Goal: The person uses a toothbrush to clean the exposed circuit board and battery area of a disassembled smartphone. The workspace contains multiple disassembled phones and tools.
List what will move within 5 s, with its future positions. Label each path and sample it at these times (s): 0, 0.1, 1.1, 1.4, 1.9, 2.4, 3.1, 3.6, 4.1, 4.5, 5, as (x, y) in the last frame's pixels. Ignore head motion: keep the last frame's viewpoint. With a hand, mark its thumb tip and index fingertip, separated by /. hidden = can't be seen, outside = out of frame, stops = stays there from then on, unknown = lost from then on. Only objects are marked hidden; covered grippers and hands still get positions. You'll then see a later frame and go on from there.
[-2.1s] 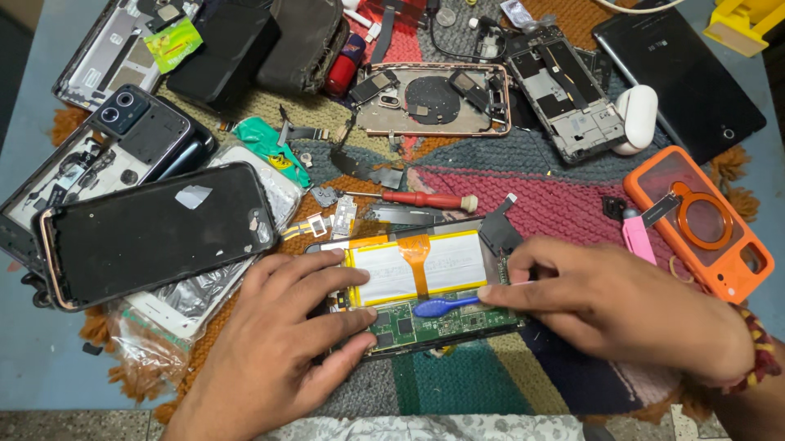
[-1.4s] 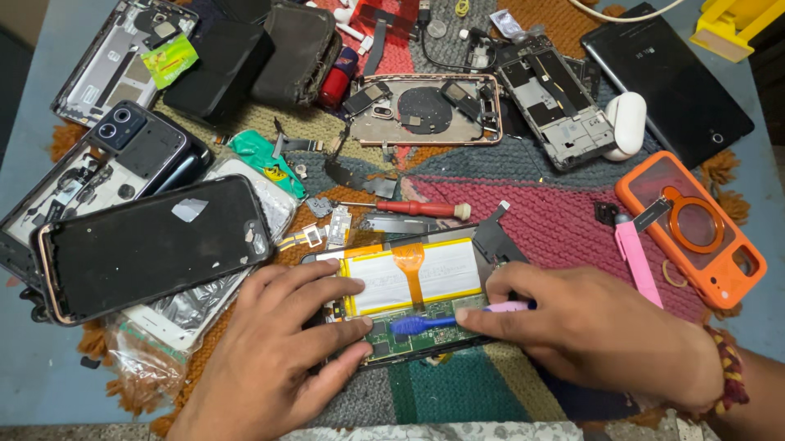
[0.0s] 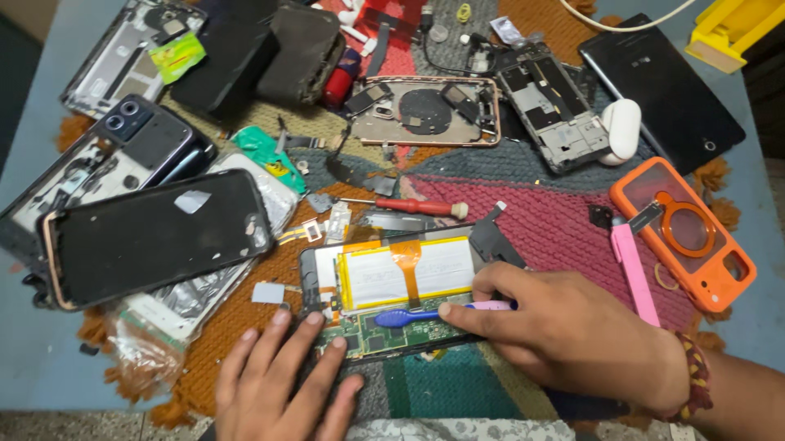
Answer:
blue and pink toothbrush: (473, 307) (470, 309) (457, 306) (459, 320) (460, 303) (464, 303) (461, 324) (463, 299) (461, 309) stops
left hand: (353, 379)/(337, 343) (352, 379)/(335, 343) (353, 389)/(336, 344) (350, 388)/(336, 344) (352, 392)/(336, 345) (388, 416)/(347, 352) (385, 411)/(348, 356) stops
right hand: (493, 341)/(445, 315) (495, 339)/(445, 314) (484, 349)/(427, 323) (484, 351)/(424, 328) (487, 344)/(426, 317) (487, 342)/(431, 317) (485, 347)/(429, 324) (487, 339)/(432, 311) (484, 349)/(424, 323) (481, 343)/(427, 322) (482, 350)/(429, 327)

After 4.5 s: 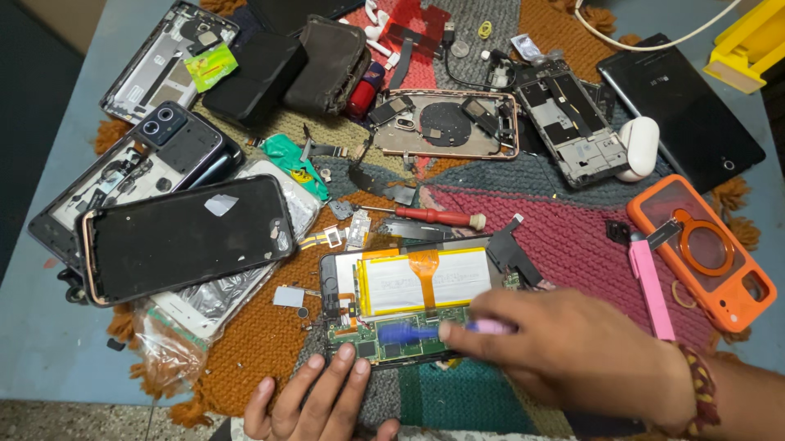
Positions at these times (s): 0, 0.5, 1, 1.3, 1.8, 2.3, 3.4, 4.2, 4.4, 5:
blue and pink toothbrush: (476, 327) (475, 326) (476, 332) (475, 341) (474, 349) (473, 338) (474, 328) (471, 336) (471, 337) (469, 329)
right hand: (497, 356)/(444, 333) (497, 363)/(445, 338) (502, 370)/(444, 341) (501, 373)/(442, 345) (502, 380)/(439, 350) (503, 373)/(441, 343) (495, 365)/(442, 339) (498, 377)/(443, 351) (496, 369)/(439, 342) (489, 367)/(435, 344)

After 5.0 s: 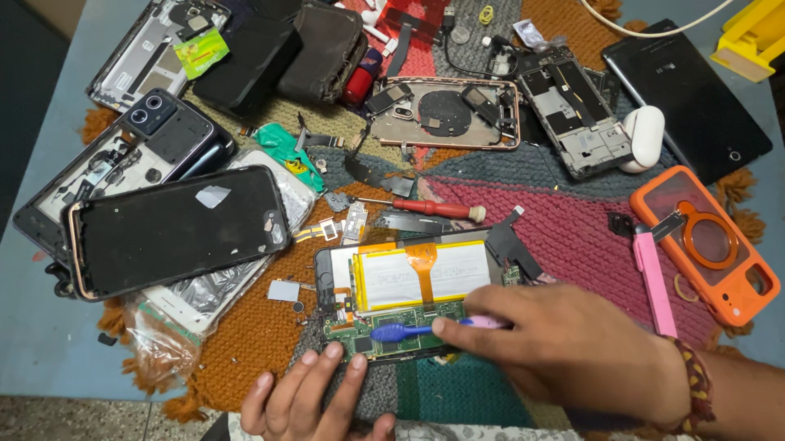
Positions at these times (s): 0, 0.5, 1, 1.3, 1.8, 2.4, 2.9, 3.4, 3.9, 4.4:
blue and pink toothbrush: (470, 323) (469, 327) (462, 344) (460, 348) (450, 337) (443, 352) (454, 344) (464, 332) (473, 320) (473, 335)
right hand: (490, 362)/(435, 339) (496, 372)/(437, 340) (501, 379)/(435, 347) (494, 369)/(431, 348) (487, 365)/(426, 341) (474, 376)/(420, 355) (469, 365)/(444, 346) (492, 363)/(437, 346) (500, 362)/(441, 335) (505, 364)/(444, 345)

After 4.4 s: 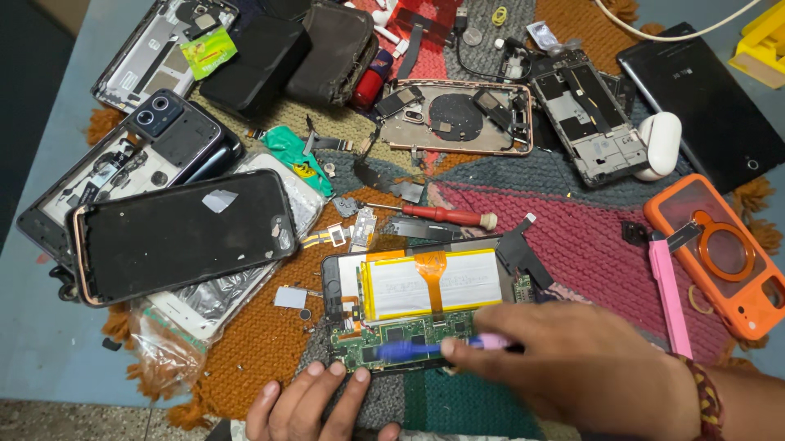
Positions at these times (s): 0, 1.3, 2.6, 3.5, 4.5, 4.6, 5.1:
blue and pink toothbrush: (477, 343) (480, 319) (479, 338) (476, 343) (474, 340) (476, 317) (479, 329)
right hand: (509, 373)/(448, 353) (503, 361)/(450, 330) (519, 369)/(449, 340) (511, 376)/(448, 351) (499, 372)/(443, 348) (504, 362)/(445, 332) (506, 369)/(448, 340)

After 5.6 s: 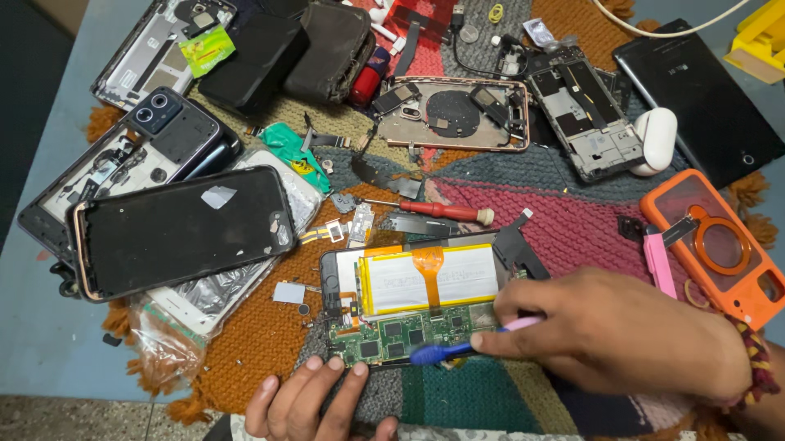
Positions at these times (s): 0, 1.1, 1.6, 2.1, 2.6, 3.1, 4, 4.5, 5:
blue and pink toothbrush: (504, 331) (540, 306) (537, 303) (531, 296) (514, 305) (534, 301) (552, 304) (554, 311) (579, 321)
right hand: (526, 352)/(477, 342) (559, 321)/(503, 320) (555, 322)/(493, 319) (556, 316)/(496, 311) (553, 324)/(497, 318) (570, 314)/(508, 309) (574, 321)/(516, 316) (585, 325)/(522, 319) (614, 342)/(545, 330)

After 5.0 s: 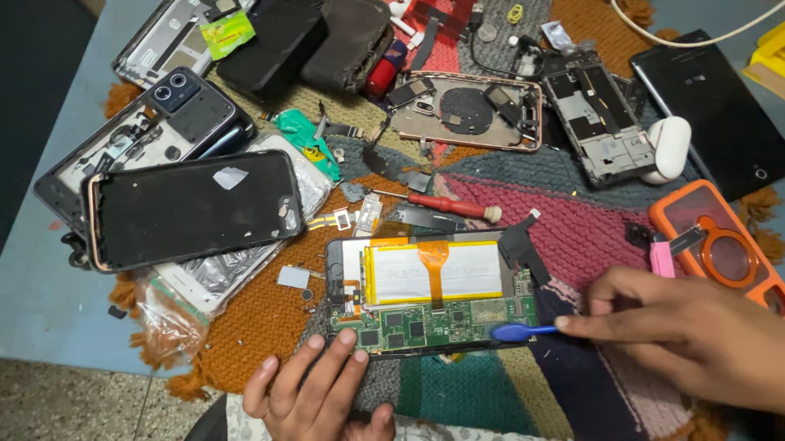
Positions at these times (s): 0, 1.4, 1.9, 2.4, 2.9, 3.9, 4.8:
blue and pink toothbrush: (589, 326) (554, 323) (552, 327) (553, 321) (556, 322) (624, 205) (594, 255)
left hand: (385, 396)/(360, 354) (426, 415)/(408, 334) (424, 407)/(408, 335) (416, 386)/(409, 334) (414, 384)/(410, 338) (417, 382)/(417, 338) (415, 385)/(417, 343)
right hand: (625, 350)/(553, 334) (595, 349)/(532, 329) (590, 356)/(529, 334) (592, 347)/(531, 328) (587, 343)/(529, 330) (618, 221)/(616, 184) (496, 399)/(459, 364)

